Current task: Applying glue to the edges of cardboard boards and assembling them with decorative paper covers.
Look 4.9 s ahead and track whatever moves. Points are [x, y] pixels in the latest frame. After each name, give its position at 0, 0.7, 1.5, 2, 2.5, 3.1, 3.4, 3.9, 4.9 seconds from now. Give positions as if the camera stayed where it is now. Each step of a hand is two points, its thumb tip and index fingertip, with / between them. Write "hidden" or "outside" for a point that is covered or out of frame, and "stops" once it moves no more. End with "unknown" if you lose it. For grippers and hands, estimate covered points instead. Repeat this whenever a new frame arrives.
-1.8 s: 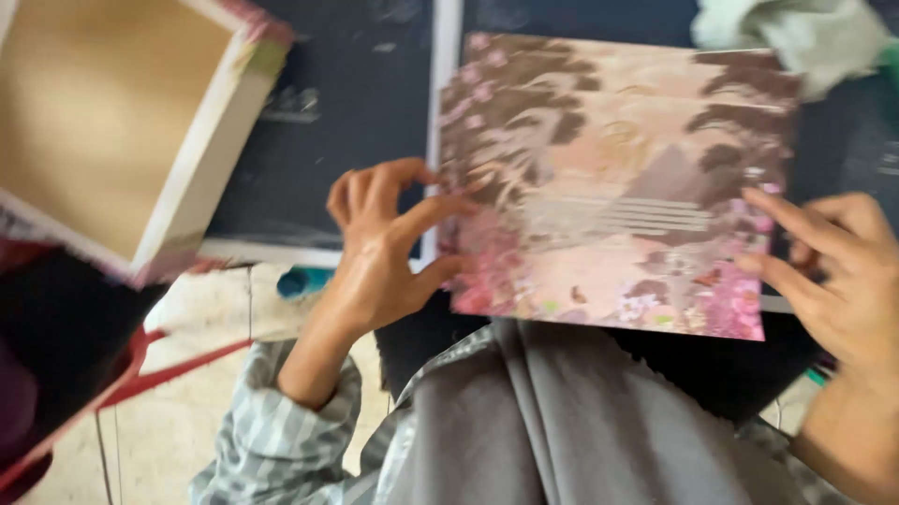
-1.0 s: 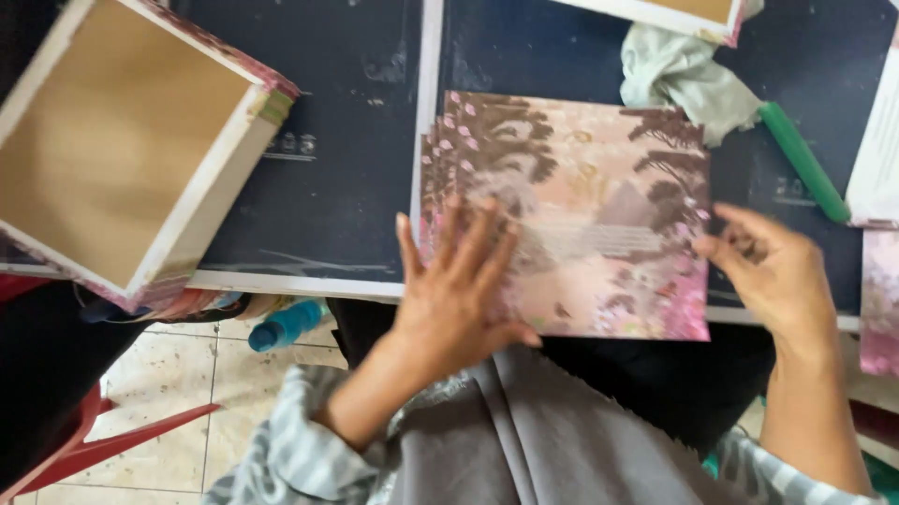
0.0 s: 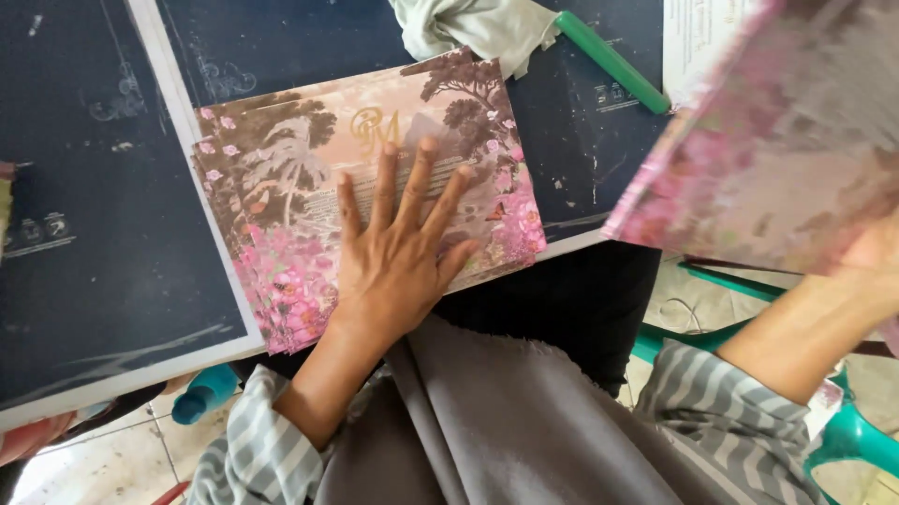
pink floral printed cover: [780, 147] [734, 188] stops
brown board with white border: outside outside [276, 279] [276, 334] [276, 334] [276, 334] [276, 334] hidden hidden
pink floral printed cover: hidden hidden hidden outside outside hidden [249, 148] [384, 179] [376, 194]
left hand: [481, 245]/[468, 166] [305, 259]/[223, 188] [179, 270]/[148, 216] [54, 169]/[15, 199] [10, 225]/outside outside [74, 348]/[49, 364] [279, 298]/[272, 311] [284, 302]/[266, 320]
right hand: [890, 149]/[858, 159] outside [499, 187]/[515, 138] [531, 152]/[537, 136] [555, 148]/[559, 123] [343, 149]/[335, 143] [533, 139]/[543, 117] [547, 186]/[565, 174] [524, 206]/[538, 205]

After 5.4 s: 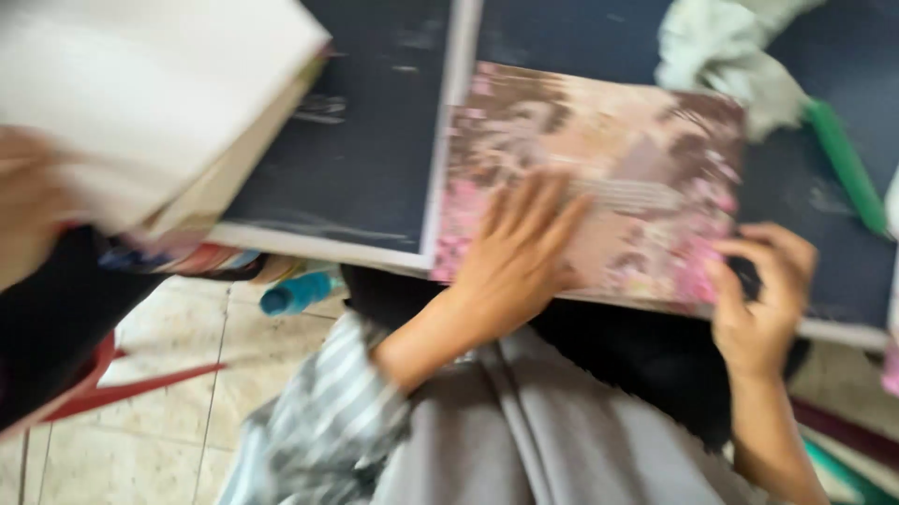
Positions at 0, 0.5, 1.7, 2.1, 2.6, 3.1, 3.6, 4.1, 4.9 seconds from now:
pink floral printed cover: [597, 196] [610, 194] [626, 119] [626, 119] [626, 119] hidden hidden hidden hidden
brown board with white border: outside outside [655, 253] [770, 341] [603, 248] [610, 265] hidden hidden hidden
pink floral printed cover: [148, 91] [148, 91] [130, 63] hidden outside outside [638, 212] [617, 211] [605, 207]
left hand: [570, 273]/[584, 197] [611, 206]/[602, 114] [314, 55]/[303, 28] outside/[516, 25] [518, 348]/[535, 300] [568, 198]/[557, 183] [486, 287]/[469, 285] [483, 289]/[464, 278] [485, 298]/[465, 285]
right hand: [716, 259]/[723, 252] [717, 261]/[729, 249] [605, 346]/[642, 293] [674, 153]/[624, 101] unknown

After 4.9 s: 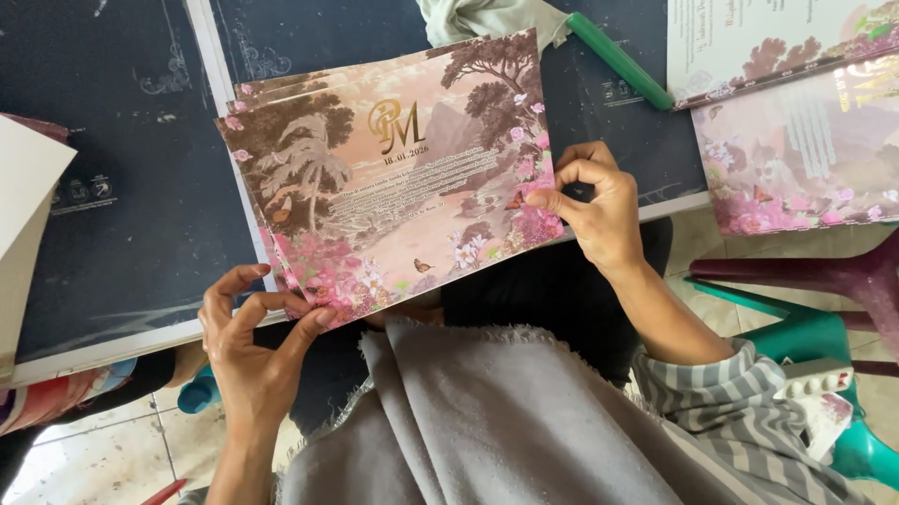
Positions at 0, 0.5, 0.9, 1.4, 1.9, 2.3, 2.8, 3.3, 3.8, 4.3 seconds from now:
pink floral printed cover: [400, 180] [409, 180] [431, 170] [411, 177] [408, 191] stops
pale green cloth: [489, 20] [489, 20] [489, 20] [489, 20] outside [307, 188] [575, 57] stops
left hand: [331, 313]/[306, 309] [349, 302]/[347, 263] [438, 203]/[375, 116] [417, 202]/[356, 119] [324, 292]/[287, 188] [328, 301]/[294, 212] [324, 297]/[288, 191] [191, 197]/[151, 171] [67, 165]/[47, 166] [149, 74]/[49, 42]
right hand: [527, 194]/[551, 195] [527, 196]/[554, 189] [540, 184]/[562, 176] [541, 190]/[564, 176] [474, 11]/outside [299, 243]/[261, 192] outside outside outside outside

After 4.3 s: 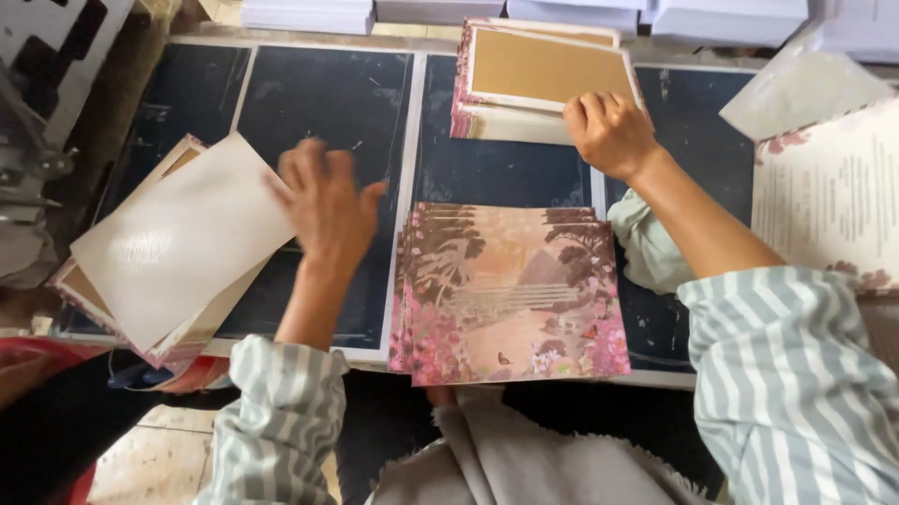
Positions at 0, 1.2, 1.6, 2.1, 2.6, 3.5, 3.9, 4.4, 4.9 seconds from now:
brown board with white border: [548, 70] [521, 338] [533, 351] [533, 351] [533, 351] hidden hidden hidden hidden
pink floral printed cover: [180, 238] [171, 239] [497, 161] [653, 334] [550, 318] [521, 311] [508, 309] [521, 311] [529, 302]
left hand: [378, 188]/[341, 163] [295, 224]/[284, 210] [463, 233]/[428, 271] [376, 421]/[436, 346] [422, 354]/[409, 361] [433, 369]/[416, 370] [431, 370]/[415, 368] [441, 372]/[427, 325] [544, 394]/[532, 327]
right hand: [585, 106]/[580, 110] [540, 417]/[558, 387] [564, 258]/[563, 230] [756, 297]/[763, 298] [675, 322]/[695, 327] [632, 349]/[647, 340] [626, 346]/[641, 346] [632, 347]/[649, 339] [630, 348]/[640, 342]

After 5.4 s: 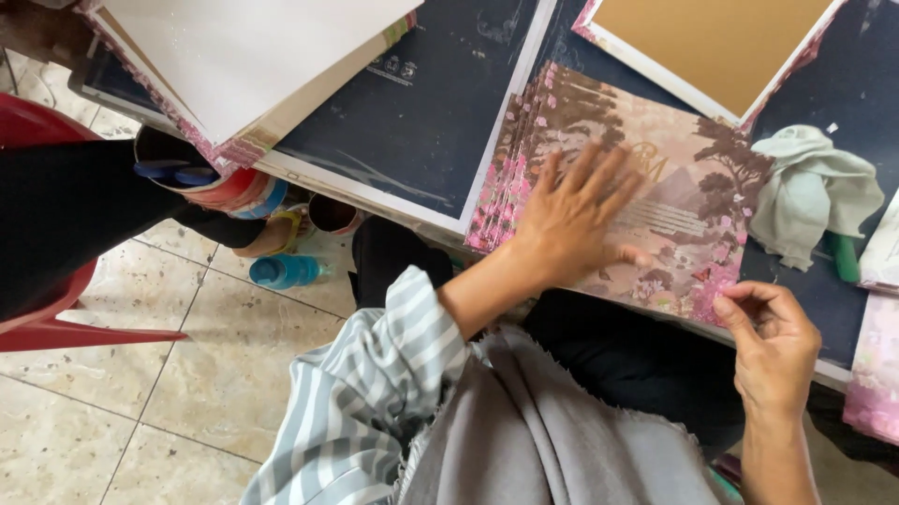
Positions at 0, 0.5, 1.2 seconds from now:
brown board with white border: [709, 39] [709, 39] [702, 2]
left hand: [653, 256]/[643, 168] [650, 226]/[643, 141] [608, 159]/[616, 123]
right hand: [718, 299]/[735, 292] [725, 265]/[749, 240] [769, 52]/[778, 72]

